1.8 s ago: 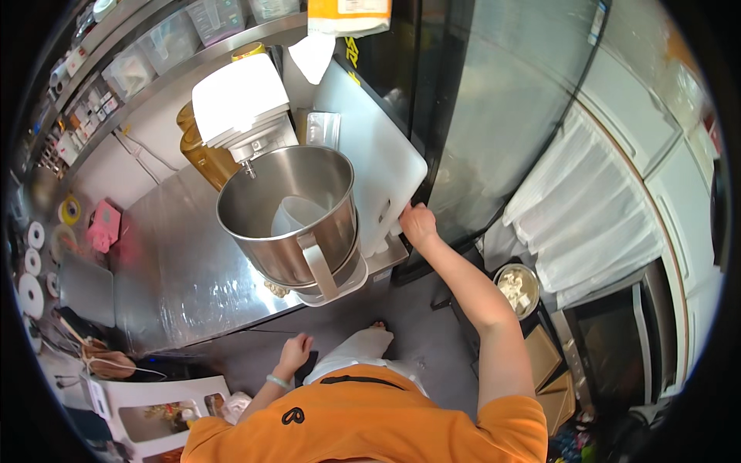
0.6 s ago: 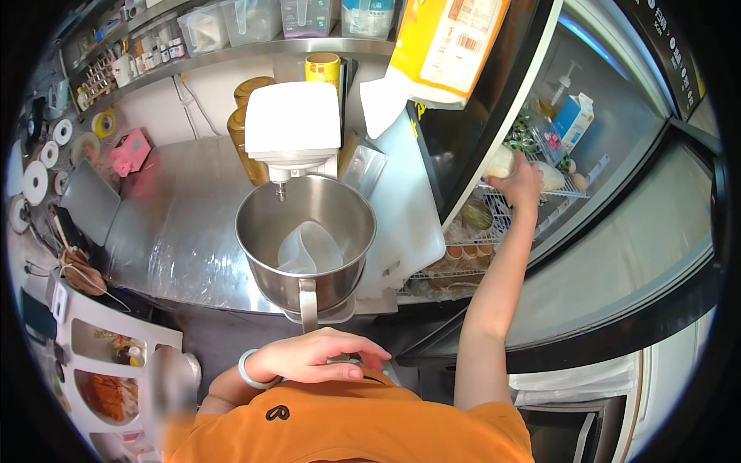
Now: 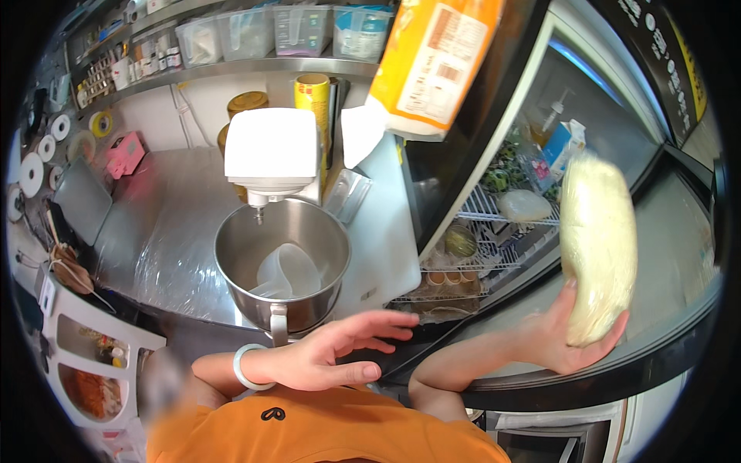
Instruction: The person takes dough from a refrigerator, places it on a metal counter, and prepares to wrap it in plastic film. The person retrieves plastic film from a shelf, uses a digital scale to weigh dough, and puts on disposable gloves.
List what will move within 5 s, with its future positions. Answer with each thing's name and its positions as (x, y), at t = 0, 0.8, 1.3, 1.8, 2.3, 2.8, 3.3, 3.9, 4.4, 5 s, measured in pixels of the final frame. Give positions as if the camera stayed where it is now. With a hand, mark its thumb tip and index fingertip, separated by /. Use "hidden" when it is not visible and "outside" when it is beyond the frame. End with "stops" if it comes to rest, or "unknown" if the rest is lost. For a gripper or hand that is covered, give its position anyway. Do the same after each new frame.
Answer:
plump wrapped dough loaf: (597, 247) (157, 271) (124, 321) (116, 354) (158, 281) (172, 257) (167, 252) stops
long wrapped dough log: (522, 206) (533, 205) (531, 202) (529, 211) (527, 224) (523, 242) (262, 360) (162, 390) (169, 393) (246, 347)
steel cabinet fridge door: hidden hidden hidden hidden hidden hidden (192, 339) (255, 346) (269, 335) (303, 397)
left hand: (378, 375)/(406, 315) (128, 288)/(141, 260) (104, 333)/(112, 315) (99, 356)/(103, 344) (150, 269)/(159, 269) (162, 250)/(157, 250) (165, 348)/(193, 310) (164, 394)/(176, 388) (167, 394)/(176, 397) (246, 346)/(248, 345)
right hand: (580, 279)/(624, 299) (510, 211)/(527, 204) (508, 198)/(537, 200) (532, 195)/(547, 198) (556, 211)/(572, 207) (522, 268)/(514, 244) (225, 419)/(263, 357) (201, 358)/(209, 341) (216, 329)/(218, 321) (252, 447)/(265, 445)

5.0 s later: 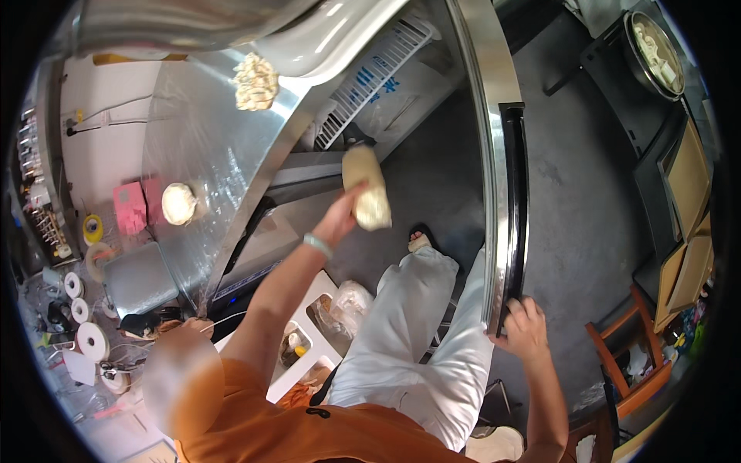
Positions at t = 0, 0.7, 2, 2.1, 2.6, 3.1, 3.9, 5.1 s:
plump wrapped dough loaf: (178, 204) (178, 204) (176, 208) (180, 205) (175, 183) (183, 167) (177, 171) (177, 171)
long wrapped dough log: (366, 186) (368, 77) hidden hidden hidden hidden hidden hidden
steel cabinet fridge door: (500, 179) (481, 153) (257, 262) (257, 262) hidden hidden hidden hidden
left hand: (365, 185)/(370, 183) (378, 150)/(366, 128) (220, 282)/(205, 270) (227, 279)/(214, 268) (220, 248)/(208, 235) (228, 249)/(219, 232) (200, 247)/(206, 249) unknown
right hand: (487, 335)/(504, 318) (462, 335)/(478, 320) (205, 215)/(178, 188) (210, 209)/(180, 184) (179, 187)/(195, 160) (219, 193)/(198, 156) unknown

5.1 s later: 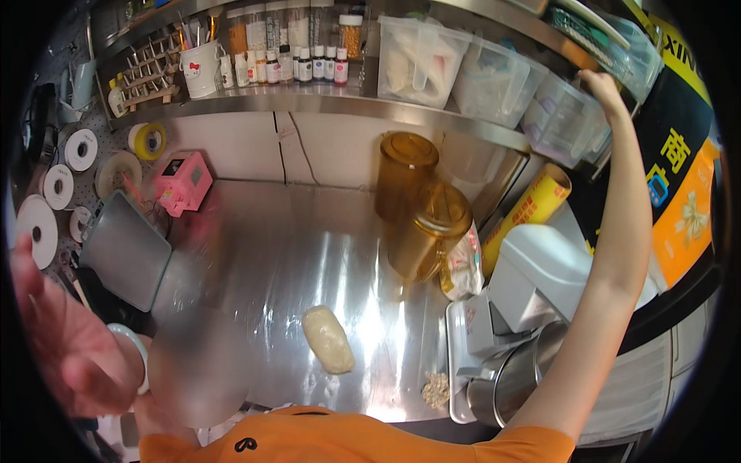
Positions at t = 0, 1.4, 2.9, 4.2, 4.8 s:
clear plastic bin with purple glove box: (567, 119) (576, 131) (565, 127) (597, 170) (555, 106)
translucent disposable gloves: hidden (644, 124) (592, 119) (633, 265) (564, 156)
right hand: (576, 70)/(579, 76) (652, 47)/(647, 53) (611, 101)/(608, 96) (635, 207)/(635, 226) (566, 103)/(575, 108)

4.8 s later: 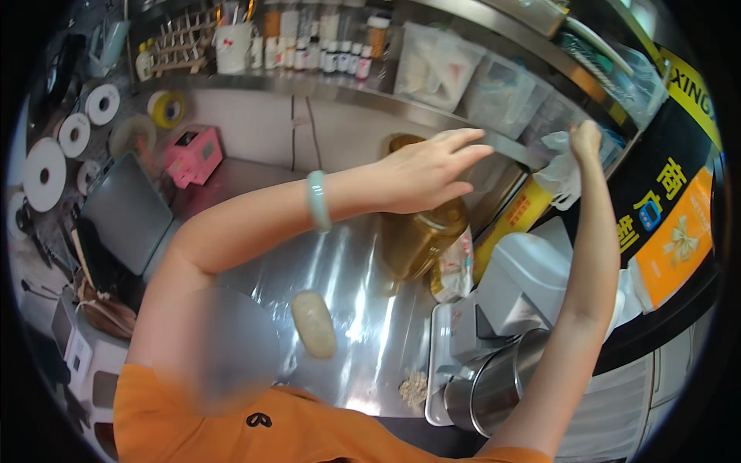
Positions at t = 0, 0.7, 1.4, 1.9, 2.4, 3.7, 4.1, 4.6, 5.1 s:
translucent disposable gloves: (562, 171) (279, 289) (206, 308) (206, 309) (208, 308) (180, 311) stops
roll of clear plastic film: hidden hidden hidden hidden hidden outside (163, 166) (151, 288) (118, 328)
left hand: (465, 187)/(484, 150) (204, 350)/(198, 337) (173, 305)/(170, 289) (186, 302)/(186, 299) (185, 320)/(184, 310) (191, 310)/(194, 295) (156, 281)/(123, 238) (161, 320)/(170, 287) (127, 345)/(134, 323)
right hand: (569, 123)/(577, 129) (280, 262)/(295, 267) (255, 255)/(259, 239) (252, 152)/(245, 136) (250, 131)/(251, 114) unknown

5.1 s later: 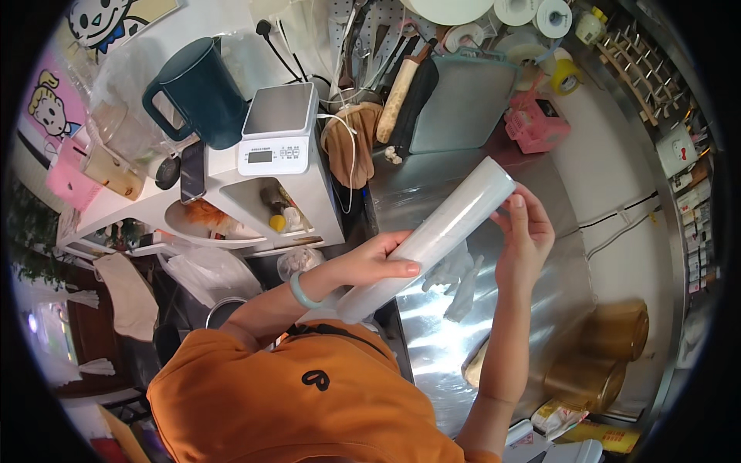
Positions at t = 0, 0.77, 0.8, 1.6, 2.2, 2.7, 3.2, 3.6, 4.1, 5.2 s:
roll of clear plastic film: (426, 243) (309, 196) (305, 196) (211, 214) (207, 208) (193, 220) (262, 190) (434, 190) (453, 221) (442, 218)
white charging cable: (351, 150) (351, 150) (351, 150) (350, 171) (351, 166) (360, 170) (333, 241) (346, 248) (334, 235) (320, 118)
left hand: (419, 272)/(434, 246) (304, 223)/(309, 205) (300, 224)/(305, 206) (224, 240)/(217, 226) (216, 228)/(214, 217) (206, 230)/(204, 223) (276, 234)/(267, 203) (428, 223)/(421, 192) (444, 238)/(443, 213) (373, 70)/(374, 82)
right hand: (521, 194)/(513, 189) (353, 145)/(354, 137) (346, 148)/(346, 143) (333, 120)/(333, 117) (333, 118)/(331, 116) (352, 141)/(356, 139) (371, 228)/(372, 224) (354, 281)/(356, 276) (361, 279)/(359, 272) unknown

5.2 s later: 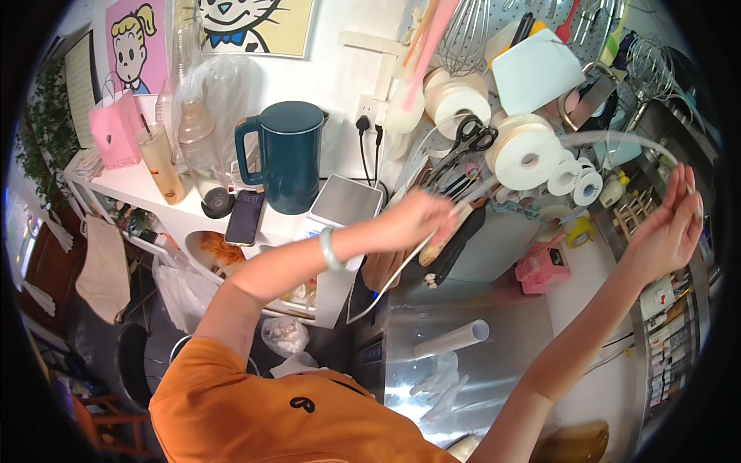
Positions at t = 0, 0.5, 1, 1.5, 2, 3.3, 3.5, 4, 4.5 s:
white digital scale: (344, 211) (344, 211) (344, 211) (344, 211) (344, 211) (344, 211) (344, 211) (337, 219) (367, 277)
white charging cable: (417, 251) (476, 164) (488, 177) (485, 165) (483, 138) (453, 182) stops
left hand: (454, 220)/(449, 228) (515, 79)/(505, 85) (504, 118)/(499, 101) (521, 102)/(516, 96) (530, 82)/(522, 83) (418, 151)/(423, 116) (318, 232)/(315, 212) (271, 285)/(273, 277) (321, 314)/(327, 307)
right hand: (690, 199)/(684, 186) (563, 173)/(569, 160) (539, 199)/(543, 179) (589, 60)/(589, 37) (634, 52)/(634, 62) (498, 182)/(510, 167) (370, 262)/(378, 255) (341, 258)/(345, 256) (369, 353)/(362, 325)

